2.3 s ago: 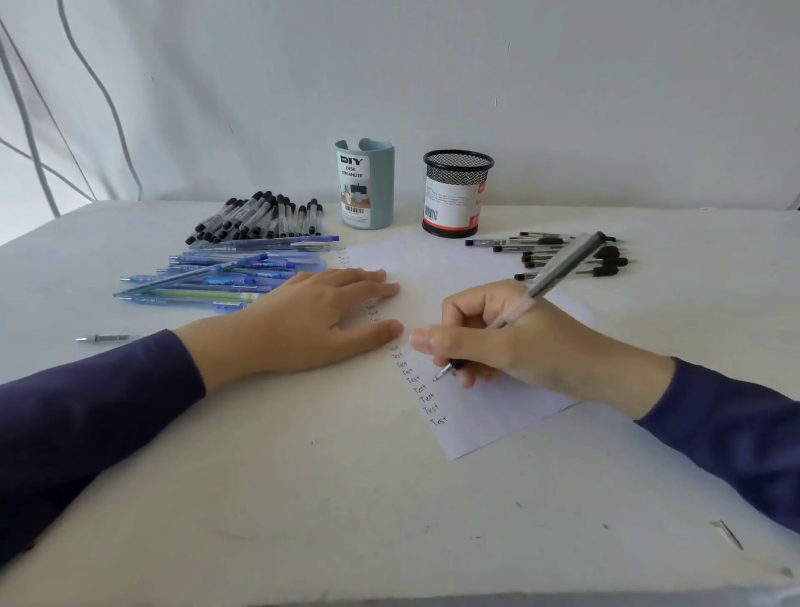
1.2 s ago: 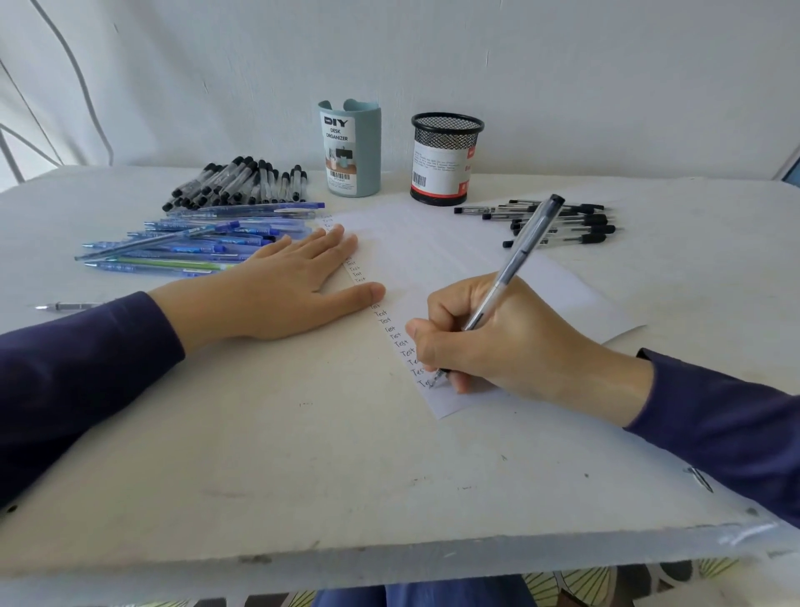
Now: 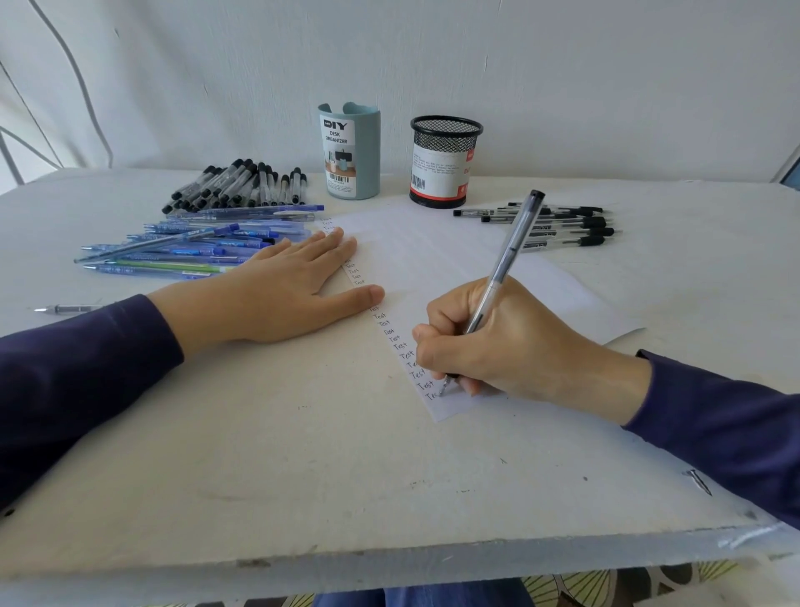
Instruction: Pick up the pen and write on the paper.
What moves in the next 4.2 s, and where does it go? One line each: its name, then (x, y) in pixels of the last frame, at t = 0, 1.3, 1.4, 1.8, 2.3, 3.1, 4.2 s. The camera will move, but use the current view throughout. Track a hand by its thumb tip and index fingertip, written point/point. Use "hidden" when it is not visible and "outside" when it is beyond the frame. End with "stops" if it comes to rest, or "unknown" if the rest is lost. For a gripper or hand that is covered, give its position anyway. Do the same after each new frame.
clear pen with black grip: (495, 288) (547, 213) (540, 168) (475, 267) (495, 276) hidden hidden
clear pen with black grip: (558, 243) (558, 243) (558, 243) (558, 243) (551, 241) (534, 217) (493, 258)
white translucent pen: (71, 309) (71, 309) (71, 309) (71, 309) (71, 309) (71, 309) (115, 344)
left hand: (375, 294)/(362, 233) (377, 290)/(364, 231) (378, 290)/(366, 229) (381, 290)/(369, 227) (446, 270)/(443, 242) (277, 170)/(261, 186) (184, 346)/(201, 325)
right hand: (408, 337)/(462, 367) (528, 163)/(507, 208) (529, 167)/(517, 202) (468, 265)/(436, 252) (545, 236)/(524, 224) (493, 228)/(518, 229) (468, 269)/(450, 270)

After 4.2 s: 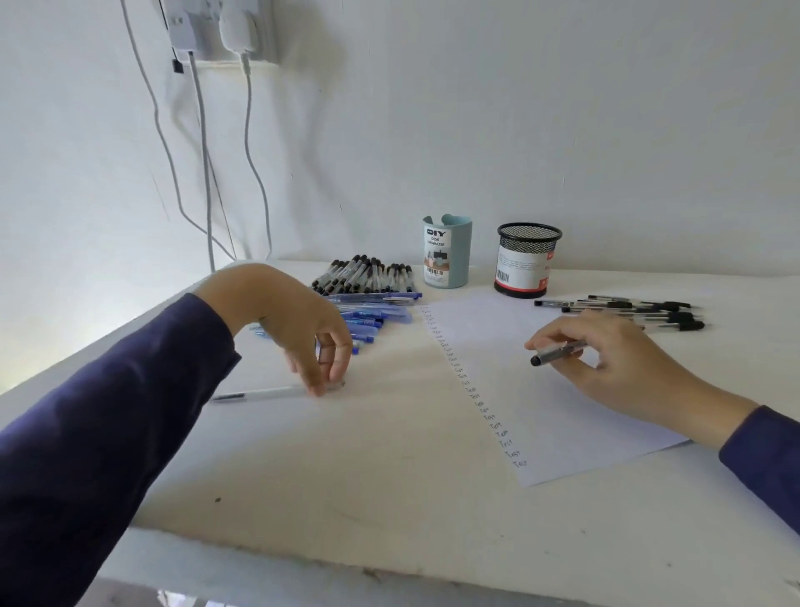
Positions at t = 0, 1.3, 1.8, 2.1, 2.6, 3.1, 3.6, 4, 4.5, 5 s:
clear pen with black grip: (569, 349) (592, 373) (567, 383) (565, 383) (567, 381) (569, 378) (584, 359) (582, 313) (560, 348) (562, 359)
white translucent pen: (278, 392) (339, 302) stops
left hand: (319, 398)/(331, 383) (474, 357)/(470, 326) (467, 359)/(465, 328) (467, 360)/(466, 329) (474, 358)/(466, 329) (468, 359)/(466, 329) (469, 360)/(467, 330) (476, 356)/(469, 329) (474, 355)/(472, 327) (519, 345)/(511, 339)
right hand: (546, 356)/(529, 356) (505, 401)/(544, 419) (485, 415)/(538, 435) (487, 415)/(536, 439) (491, 419)/(539, 441) (492, 428)/(548, 433) (504, 358)/(547, 406) (567, 310)/(539, 293) (548, 352)/(532, 340) (640, 325)/(609, 312)

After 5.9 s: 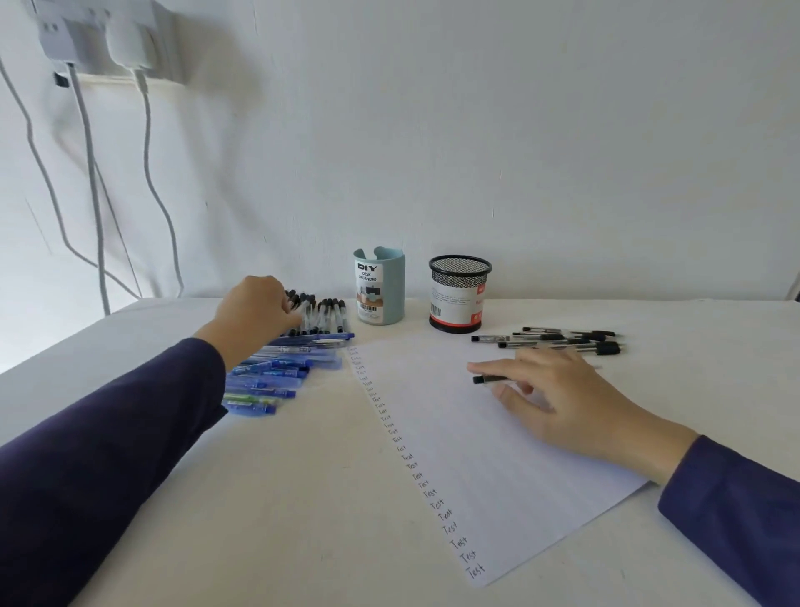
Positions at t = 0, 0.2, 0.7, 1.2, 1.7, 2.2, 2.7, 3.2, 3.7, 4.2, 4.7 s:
clear pen with black grip: (525, 375) (528, 382) (542, 385) (433, 262) (379, 303) (391, 312) stops
white sheet of paper: (488, 436) (486, 437) (555, 444) (533, 431) stops
left hand: (293, 315)/(273, 326) (307, 313)/(286, 317) (345, 350)/(344, 348) (325, 373)/(348, 371) (330, 382)/(354, 372) stops
right hand: (497, 383)/(466, 366) (482, 407)/(467, 381) (522, 413)/(500, 390) (426, 197)/(400, 227) (375, 271)/(351, 319) (347, 328)/(378, 345) (357, 339)/(377, 351) (354, 341)/(373, 353) (357, 339)/(376, 351) (358, 340)/(379, 350) (361, 339)/(384, 350)

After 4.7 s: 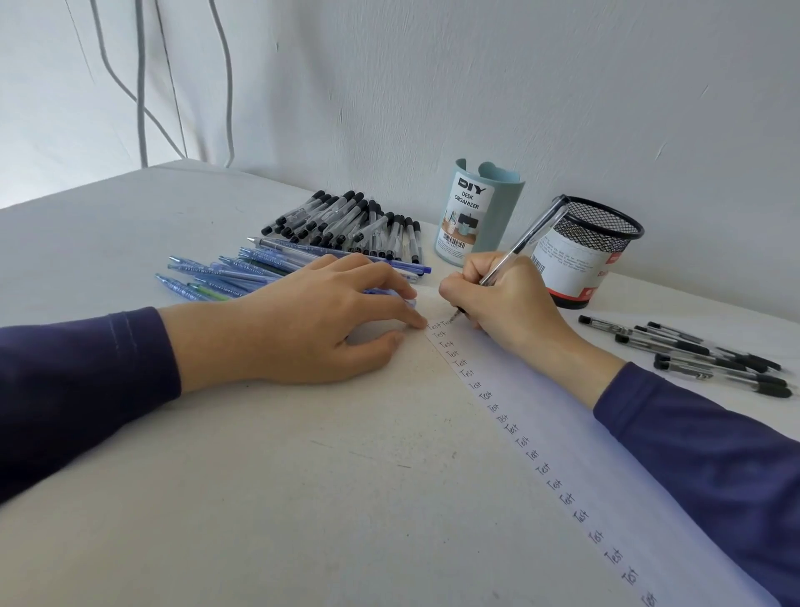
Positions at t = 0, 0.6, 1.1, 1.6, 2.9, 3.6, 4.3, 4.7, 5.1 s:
clear pen with black grip: (508, 259) (566, 201) (517, 307) (521, 328) (345, 204) hidden hidden hidden hidden
clear pen with black grip: (632, 333) (632, 333) (632, 333) (632, 333) (574, 273) (551, 281) (512, 268) stops
left hand: (403, 334)/(430, 320) (402, 331)/(427, 319) (402, 331)/(428, 318) (451, 298)/(439, 315) (370, 189)/(347, 207) (425, 337)/(428, 331) (416, 337)/(427, 334) stops
right hand: (445, 280)/(476, 304) (488, 202)/(531, 240) (504, 310)/(486, 299) (608, 306)/(582, 313) (514, 286)/(541, 287) (489, 276)/(479, 296) (448, 290)/(465, 309) stops

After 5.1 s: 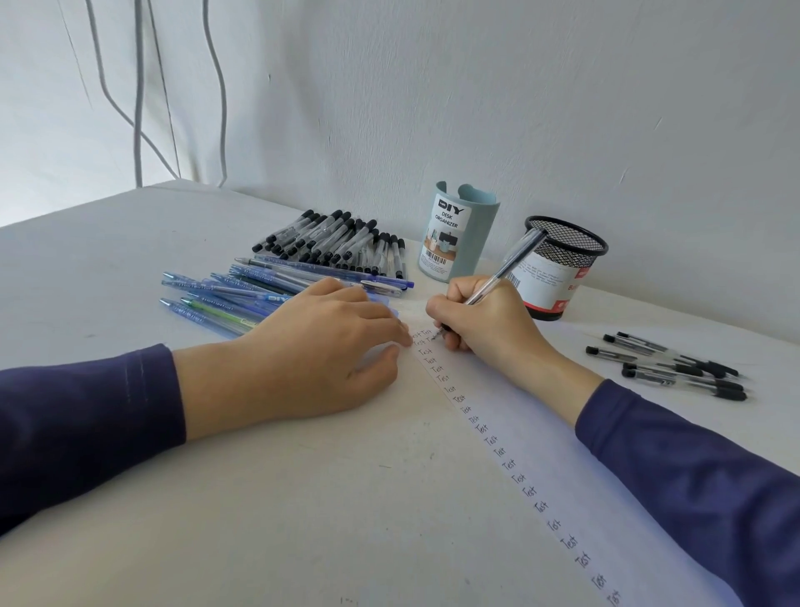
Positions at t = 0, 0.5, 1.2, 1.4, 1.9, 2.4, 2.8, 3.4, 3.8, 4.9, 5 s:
clear pen with black grip: (490, 284) (493, 284) (500, 282) (498, 283) (498, 283) (515, 252) (521, 333) (526, 357) (501, 304) hidden hidden
clear pen with black grip: (664, 354) (664, 354) (664, 354) (664, 354) (664, 354) (664, 354) (664, 354) (664, 354) (666, 350) (633, 263) (588, 255)
left hand: (398, 347)/(410, 344) (397, 347)/(409, 345) (397, 349)/(409, 345) (398, 347)/(410, 345) (397, 348)/(411, 346) (394, 351)/(406, 350) (396, 351)/(408, 349) (492, 329)/(494, 328) (494, 312)/(504, 302) (408, 310)/(408, 303) (404, 330)/(418, 318)
right hand: (432, 305)/(449, 324) (434, 305)/(454, 324) (439, 299)/(453, 319) (440, 302)/(460, 320) (439, 299)/(452, 317) (496, 207)/(473, 230) (505, 329)/(486, 313) (633, 322)/(594, 313) (628, 331)/(620, 330) (580, 204)/(520, 227) (569, 206)/(493, 241)

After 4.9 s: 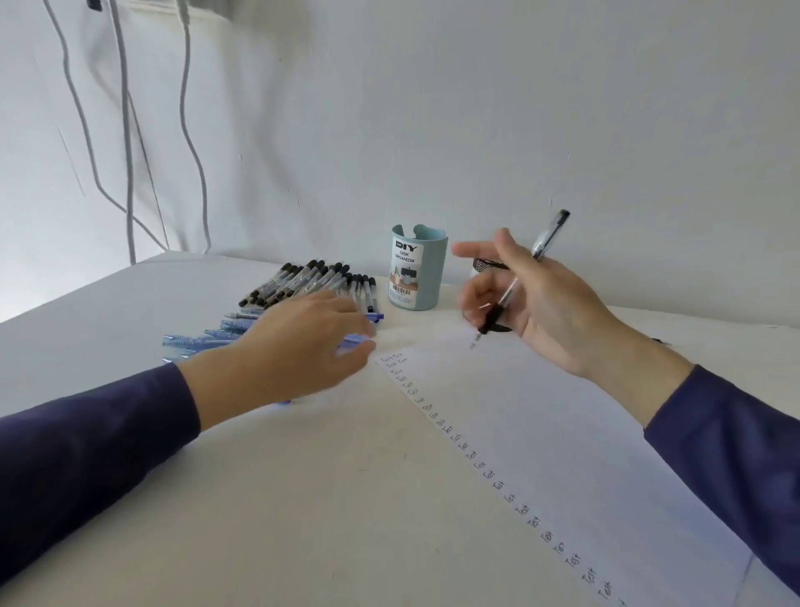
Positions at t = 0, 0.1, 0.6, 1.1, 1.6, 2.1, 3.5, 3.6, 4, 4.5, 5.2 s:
clear pen with black grip: (520, 278) (492, 275) (448, 309) (437, 312) (438, 312) (440, 311) (462, 294) (452, 286) (487, 307) (478, 345) (477, 363)
left hand: (372, 338)/(375, 333) (369, 355)/(385, 345) (360, 368)/(378, 364) (360, 365)/(378, 361) (379, 371)/(385, 362) (380, 371)/(388, 360) (378, 370)/(384, 363) (377, 370)/(383, 364) (376, 370)/(379, 367) (383, 367)/(388, 366) (441, 344)/(461, 329)
right hand: (491, 236)/(450, 259) (486, 237)/(432, 272) (392, 322)/(425, 345) (395, 329)/(419, 350) (392, 329)/(417, 350) (396, 333)/(420, 351) (411, 287)/(420, 326) (410, 278)/(426, 292) (470, 299)/(474, 315) (460, 347)/(446, 341) (593, 325)/(556, 313)

